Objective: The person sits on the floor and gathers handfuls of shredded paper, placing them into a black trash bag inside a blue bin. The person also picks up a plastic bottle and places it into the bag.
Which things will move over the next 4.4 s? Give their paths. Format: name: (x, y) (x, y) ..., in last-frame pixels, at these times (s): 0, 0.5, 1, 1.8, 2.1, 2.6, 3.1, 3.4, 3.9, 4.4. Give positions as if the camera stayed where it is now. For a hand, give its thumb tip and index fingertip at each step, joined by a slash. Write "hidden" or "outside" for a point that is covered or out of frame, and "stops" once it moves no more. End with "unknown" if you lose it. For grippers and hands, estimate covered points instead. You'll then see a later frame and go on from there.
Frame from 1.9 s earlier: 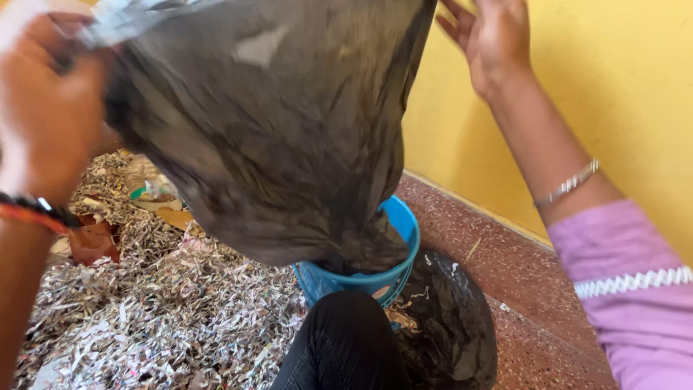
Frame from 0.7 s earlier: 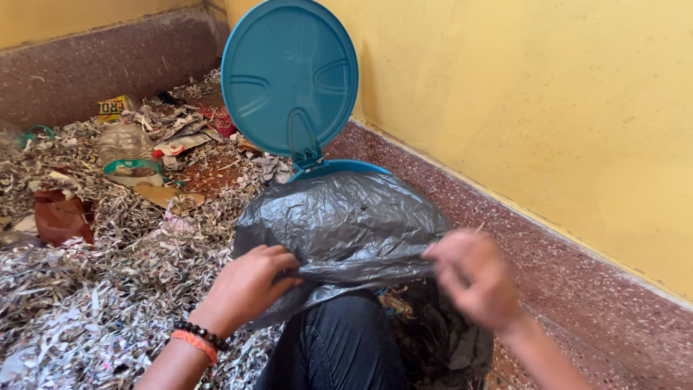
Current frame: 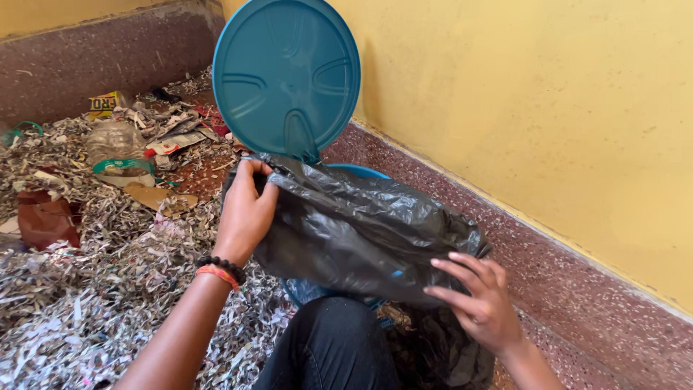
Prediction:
black trash bag: (352, 233) (357, 238) (352, 236) (366, 247) (360, 241) (347, 240) (345, 234) (336, 216) (337, 229) (327, 218)
left hand: (272, 181)/(263, 175) (248, 190)/(245, 188) (252, 219)/(217, 194) (249, 294)/(270, 277) (298, 237)/(272, 206) (265, 197)/(260, 197) (266, 237)/(262, 219) (274, 266)/(258, 228) (286, 296)/(291, 285) (280, 320)/(284, 294)
right hand: (445, 300)/(434, 293) (475, 345)/(464, 332) (432, 301)/(439, 270) (442, 185)/(438, 180) (407, 149)/(407, 144) (384, 190)/(381, 190) (388, 210)/(382, 206) (420, 249)/(434, 218) (401, 293)/(403, 287) (413, 305)/(415, 296)

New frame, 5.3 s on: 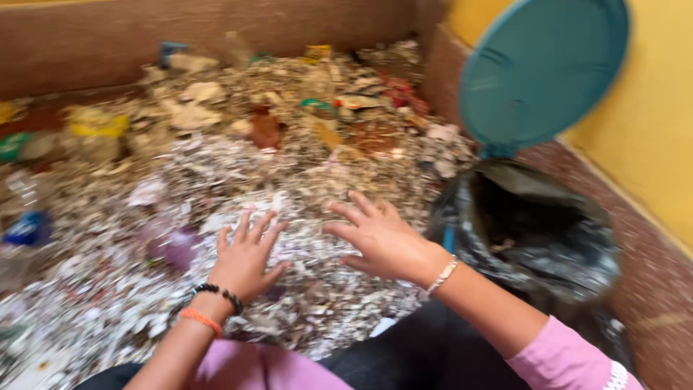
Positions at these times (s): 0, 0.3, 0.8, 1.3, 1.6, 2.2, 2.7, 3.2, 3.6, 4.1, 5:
pink plastic bottle: (175, 247) (175, 247) (169, 244) (197, 243) (181, 213) (230, 191) (209, 191) (263, 200) (250, 198) (292, 177) (529, 230)
left hand: (287, 266)/(283, 225) (228, 250)/(204, 223) (215, 250)/(182, 233) (232, 247)/(172, 256) (223, 225)/(207, 213) (255, 218)/(239, 184) (209, 197)/(214, 172) (276, 217)/(261, 182) (259, 206)/(246, 178) (209, 178)/(188, 151) (493, 295)/(471, 248)
right hand: (343, 265)/(325, 229) (292, 293)/(262, 246) (311, 276)/(304, 247) (289, 281)/(275, 245) (274, 262)/(266, 223) (260, 255)/(274, 199) (258, 273)/(269, 204) (264, 260)/(285, 197) (261, 257)/(280, 199) (387, 211)/(397, 169) (589, 219)/(605, 187)

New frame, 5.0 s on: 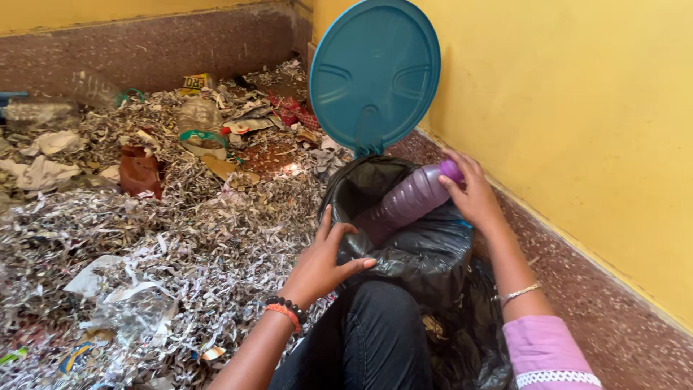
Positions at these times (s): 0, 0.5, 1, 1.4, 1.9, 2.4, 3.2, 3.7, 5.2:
pink plastic bottle: (409, 200) (417, 198) (420, 192) stops
handful of shredded paper with a flat scrap: hidden hidden hidden hidden hidden hidden (193, 236) (198, 252) (350, 173)
small tuft of shredded paper: hidden hidden hidden hidden hidden hidden (73, 262) (128, 272) (209, 169)
left hand: (374, 265)/(353, 228) (353, 265)/(324, 209) (236, 279)/(196, 232) (163, 284)/(115, 249) (122, 319)/(89, 274) (93, 351)/(80, 331) (77, 279)/(65, 244) (123, 286)/(119, 253) (210, 185)/(214, 132)
right hand: (440, 180)/(446, 151) (436, 177)/(448, 141) (213, 253)/(197, 224) (201, 257)/(191, 222) (146, 264)/(131, 235) (134, 269)/(103, 244) (190, 230)/(178, 203) (211, 252)/(187, 230) (365, 160)/(358, 136)

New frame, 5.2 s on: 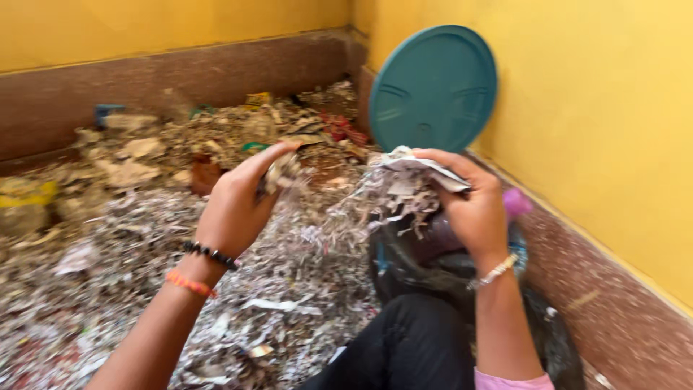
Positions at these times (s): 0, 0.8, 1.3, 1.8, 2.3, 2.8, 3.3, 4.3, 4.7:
handful of shredded paper with a flat scrap: (406, 190) (432, 246) stops
clump of brown and white shredded paper: hidden hidden hidden hidden hidden hidden (185, 272) (164, 223) (234, 177)
crumpled white paper with shreds: hidden hidden hidden hidden (212, 251) (224, 248) (236, 245) (222, 202) (324, 180)
left hand: (282, 191)/(292, 144) (410, 246)/(402, 193) (276, 249)/(259, 185) (148, 340)/(137, 289) (151, 313)/(135, 277) (184, 319)/(175, 296) (162, 295)/(165, 280) (147, 249)/(146, 221) (201, 205)/(210, 175)
right hand: (426, 177)/(420, 154) (455, 243)/(456, 203) (300, 251)/(280, 213) (216, 347)/(185, 328) (238, 247)/(237, 241) (248, 269)/(229, 226) (256, 254)/(238, 244) (249, 215)/(232, 207) (346, 196)/(335, 177)

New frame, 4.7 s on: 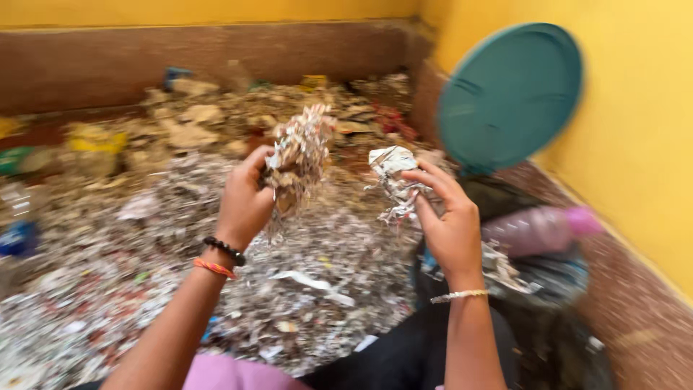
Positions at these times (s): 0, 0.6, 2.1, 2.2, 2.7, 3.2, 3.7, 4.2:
clump of brown and white shredded paper: (299, 163) (562, 137) (487, 249) stops
crumpled white paper with shreds: (395, 179) (578, 216) (532, 287) stops
crushed clear and green plastic with paper shreds: hidden hidden hidden hidden hidden (292, 207) (297, 212) (257, 207)
left hand: (268, 186)/(280, 157) (518, 175)/(541, 137) (277, 245)/(253, 215) (279, 245)/(256, 216) (257, 259)/(264, 241) (240, 246)/(244, 224) (253, 264)/(254, 244) (257, 240)/(241, 212)
right hand: (416, 199)/(408, 177) (590, 250)/(597, 227) (317, 236)/(320, 197) (315, 239)/(322, 195) (318, 250)/(301, 234) (305, 258)/(300, 232) (333, 232)/(333, 205) (289, 238)/(297, 185)

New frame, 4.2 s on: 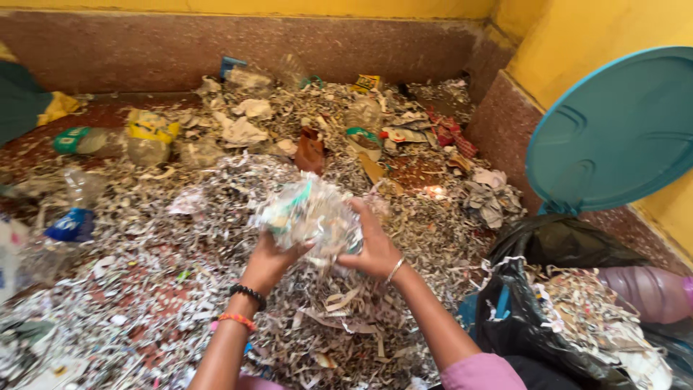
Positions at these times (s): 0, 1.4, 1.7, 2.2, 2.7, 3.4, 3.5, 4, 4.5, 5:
crushed clear and green plastic with paper shreds: (309, 219) (572, 287) (529, 293) (531, 313) (562, 322) stops
handful of white shredded paper: hidden hidden hidden hidden hidden (329, 267) (327, 253) (343, 236) (325, 262) (362, 216)
small wad of paper scraps: hidden hidden hidden hidden hidden hidden hidden (273, 241) (289, 261) (258, 223)
left hand: (304, 254)/(289, 220) (383, 279)/(378, 226) (341, 286)/(335, 247) (323, 281)/(316, 249) (318, 273)/(307, 245) (302, 274)/(302, 253) (295, 266)/(295, 246) (287, 246)/(269, 229) (290, 286)/(292, 255) (270, 231)/(266, 214)
right hand: (340, 257)/(353, 198) (629, 316)/(655, 257) (551, 336)/(551, 277) (564, 361)/(547, 297) (407, 294)/(391, 252) (357, 267)/(342, 246) (362, 254)/(349, 238) (380, 234)/(374, 218) (350, 288)/(336, 257) (388, 228)/(388, 197)

